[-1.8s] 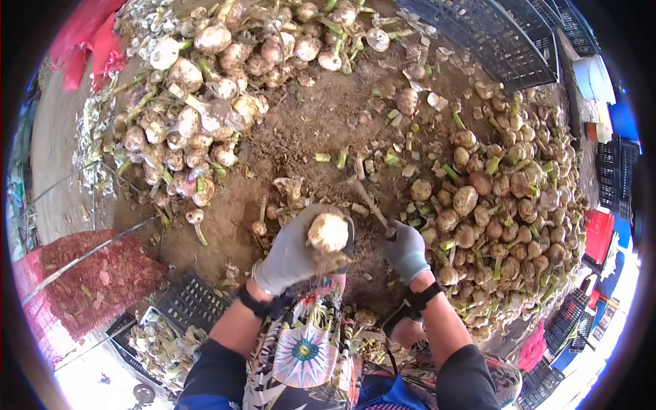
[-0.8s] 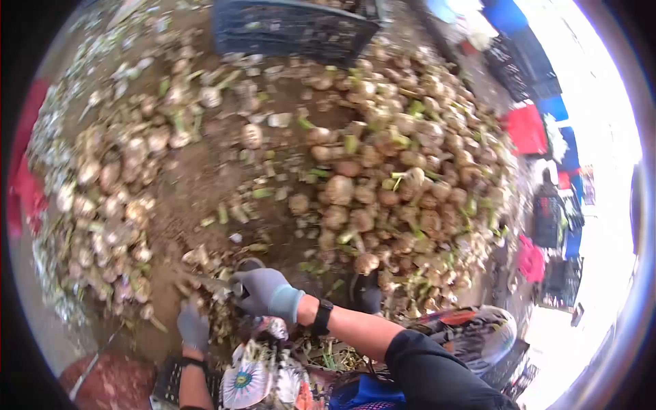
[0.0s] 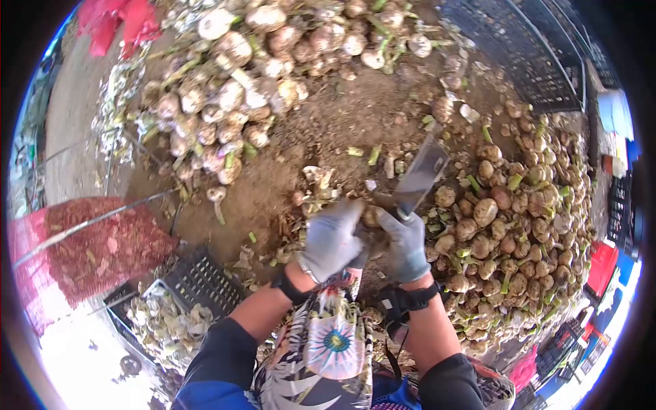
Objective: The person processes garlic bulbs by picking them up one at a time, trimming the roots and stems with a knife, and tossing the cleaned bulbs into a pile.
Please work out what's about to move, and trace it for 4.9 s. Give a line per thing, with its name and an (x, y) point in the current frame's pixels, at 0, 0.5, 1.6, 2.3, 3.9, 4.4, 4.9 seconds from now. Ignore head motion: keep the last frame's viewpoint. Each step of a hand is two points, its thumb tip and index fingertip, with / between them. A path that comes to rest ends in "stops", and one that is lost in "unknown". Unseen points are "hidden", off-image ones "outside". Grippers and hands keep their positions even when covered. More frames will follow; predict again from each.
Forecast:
steel cleaver: (420, 176) (430, 201) (550, 152) (388, 179) (407, 205) (405, 194) (410, 184)
small brownish garlic bulb: (371, 216) (386, 235) (491, 212) hidden hidden hidden hidden
small garlic bulb with stem: (216, 193) (216, 193) (219, 190) (349, 201) (495, 239) hidden hidden
left hand: (364, 234)/(366, 208) (329, 211)/(325, 193) (226, 200)/(220, 198) (350, 222)/(355, 190) (469, 269)/(496, 217) (251, 162)/(264, 169) (237, 169)/(239, 159)
right hand: (380, 212)/(377, 203) (393, 226)/(390, 219) (508, 171)/(503, 168) (368, 215)/(372, 200) (404, 251)/(404, 248) (385, 235)/(384, 229) (384, 223)/(385, 216)

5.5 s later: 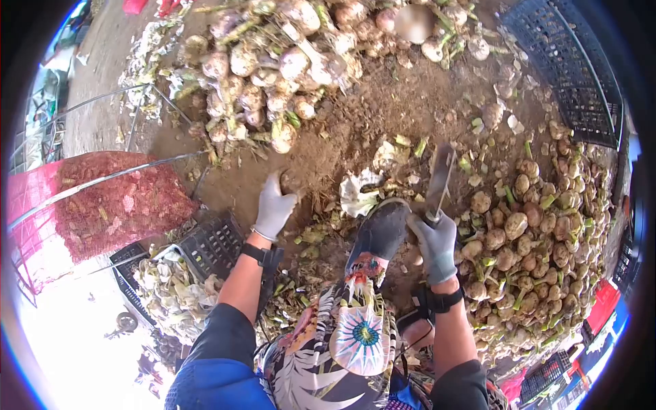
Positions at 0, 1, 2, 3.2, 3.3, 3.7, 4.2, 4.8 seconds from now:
steel cleaver: (440, 181) (378, 216) (436, 196) (383, 214) (387, 216) (393, 217) (418, 191) (484, 213)
purplish garlic bulb: (289, 182) (405, 196) (519, 258) hidden hidden hidden hidden hidden
cream garlic bulb: (283, 138) (283, 138) (283, 138) (404, 193) (403, 195) (408, 202) (406, 205) hidden
left hand: (296, 194)/(287, 167) (391, 232)/(386, 180) (461, 242)/(477, 214) (391, 230)/(398, 177) (388, 232)/(391, 175) (404, 243)/(407, 196) (391, 246)/(407, 234) (424, 1)/outside
right hand: (410, 217)/(410, 209) (414, 234)/(417, 217) (427, 234)/(425, 229) (426, 232)/(426, 218) (426, 232)/(426, 216) (430, 226)/(432, 214) (433, 225)/(438, 214) (458, 236)/(460, 230)

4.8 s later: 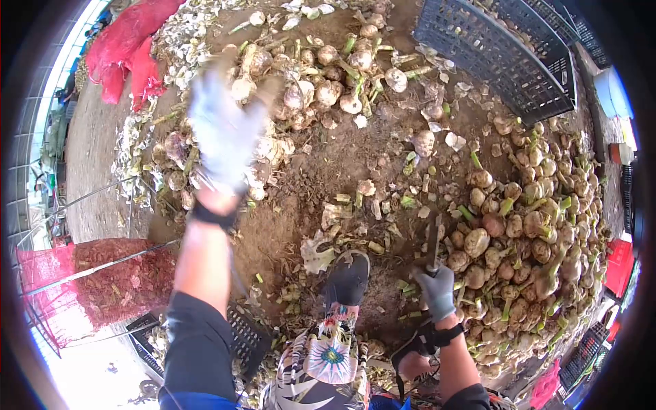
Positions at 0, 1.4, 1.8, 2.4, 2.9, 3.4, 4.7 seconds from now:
steel cleaver: (436, 242) (442, 216) (425, 221) (345, 264) (361, 255) (368, 240) (349, 262)
dirty garlic bulb: hidden (384, 232) (371, 248) (362, 247) (358, 263) (352, 260) hidden
white garlic bulb with stem: hidden (350, 182) (350, 182) (350, 182) (350, 182) (350, 182) (364, 240)
left hand: (279, 92)/(242, 61) (391, 257)/(394, 213) (379, 270)/(378, 230) (362, 279)/(353, 230) (366, 286)/(360, 247) (348, 281)/(355, 278) (353, 268)/(357, 223)
right hand: (413, 271)/(414, 264) (402, 242)/(400, 230) (389, 252)/(388, 243) (380, 282)/(380, 268) (392, 276)/(394, 267) (390, 267)/(392, 258) (389, 267)/(387, 251)

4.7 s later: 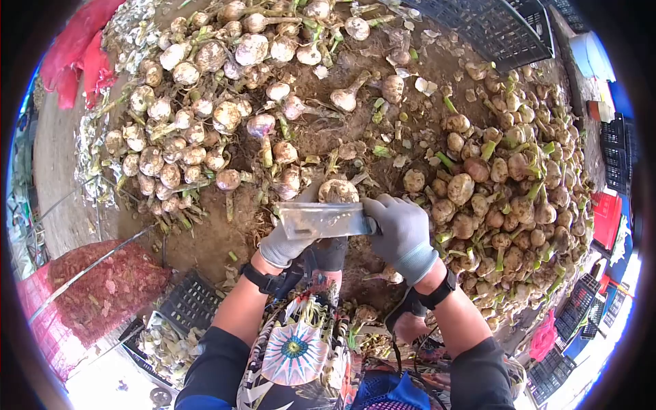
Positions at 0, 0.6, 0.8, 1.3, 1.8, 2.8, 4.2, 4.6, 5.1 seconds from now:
steel cleaver: (324, 220) (378, 180) (365, 191) (371, 200) (438, 159) (334, 208) (411, 123) (329, 209) (385, 180)
white garlic bulb with stem: (337, 195) (338, 223) (336, 219) (333, 204) hidden hidden hidden hidden hidden
pale garlic bulb with stem: (343, 99) (343, 99) (343, 99) (343, 99) (347, 98) (334, 192) hidden hidden hidden
pinkish garlic bulb: (293, 107) (293, 107) (293, 107) (293, 107) (293, 107) (293, 107) (350, 172) (346, 187) (346, 214)
left hand: (329, 226)/(327, 177) (345, 257)/(344, 206) (345, 244)/(339, 199) (342, 228)/(349, 217) (341, 113)/(353, 88) (340, 225)/(331, 186) (356, 184)/(352, 155) (339, 220)/(326, 175) (353, 228)/(355, 197)
right hand: (370, 221)/(365, 203) (386, 217)/(387, 204) (363, 225)/(365, 210) (375, 236)/(376, 231) (406, 190)/(404, 182) (379, 207)/(378, 204) (368, 163)/(362, 155) (377, 223)/(373, 207) (380, 213)/(382, 203)

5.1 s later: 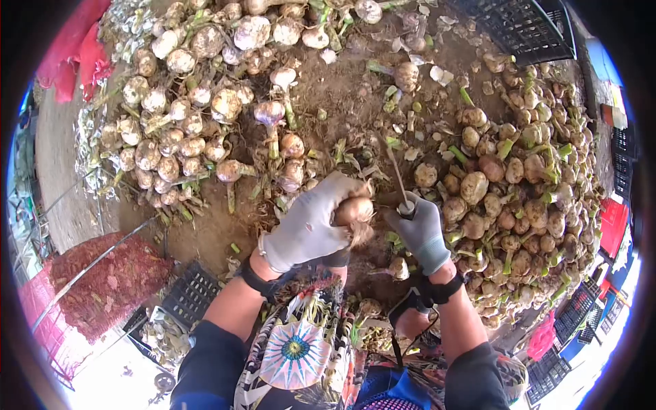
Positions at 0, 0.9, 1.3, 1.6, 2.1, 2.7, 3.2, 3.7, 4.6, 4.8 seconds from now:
steel cleaver: (397, 175) (400, 141) (353, 161) (314, 208) (328, 219) (403, 161) (402, 155) (402, 151) (325, 222) (331, 229)
pinkish garlic bulb: (354, 212) (527, 187) stops
purple garlic bulb with stem: (269, 113) (278, 112) (321, 176) (322, 182) (328, 193) (322, 212) (357, 200) hidden hidden hidden
small tan garlic bulb: (292, 146) (292, 146) (292, 146) (292, 146) (292, 146) (292, 146) (292, 146) (301, 152) (325, 200) (327, 205)
left hand: (362, 230)/(364, 197) (274, 134)/(260, 119) (323, 198)/(325, 166) (318, 216)/(309, 167) (327, 215)/(323, 186) (313, 191)/(313, 183) (359, 209)/(357, 187) (292, 168)/(284, 161) (325, 222)/(322, 193) (330, 226)/(329, 202)
right hand: (390, 212)/(392, 200) (376, 184)/(375, 177) (357, 198)/(358, 174) (363, 218)/(357, 194) (358, 219)/(356, 196) (353, 208)/(345, 197) (363, 222)/(367, 216) (369, 189)/(367, 181) (357, 229)/(355, 208) (353, 231)/(354, 211)

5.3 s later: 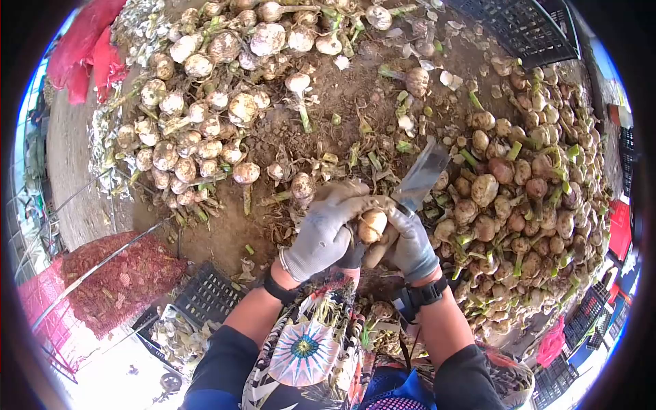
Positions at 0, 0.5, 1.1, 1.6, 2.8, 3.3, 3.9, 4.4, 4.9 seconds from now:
steel cleaver: (420, 178) (406, 173) (389, 166) (310, 225) (354, 196) (437, 182) (326, 189) (314, 231) (328, 199)
streaked garlic bulb: (302, 187) (302, 187) (318, 198) (315, 197) (318, 232) hidden hidden hidden hidden
tan garlic bulb with stem: (246, 173) (246, 173) (246, 173) (246, 173) (246, 173) (246, 173) (307, 205) (318, 213) (320, 226)
left hand: (354, 215)/(364, 200) (386, 249)/(387, 207) (327, 219)/(313, 182) (324, 234)/(302, 181) (319, 247)/(334, 236) (260, 188)/(239, 180) (316, 227)/(302, 189) (315, 252)/(300, 200) (336, 253)/(338, 241)
right hand: (387, 209)/(374, 199) (395, 221)/(389, 214) (350, 204)/(349, 192) (354, 235)/(351, 217) (384, 223)/(384, 210) (406, 218)/(405, 211) (330, 223)/(332, 203) (353, 242)/(351, 224) (358, 230)/(357, 215)

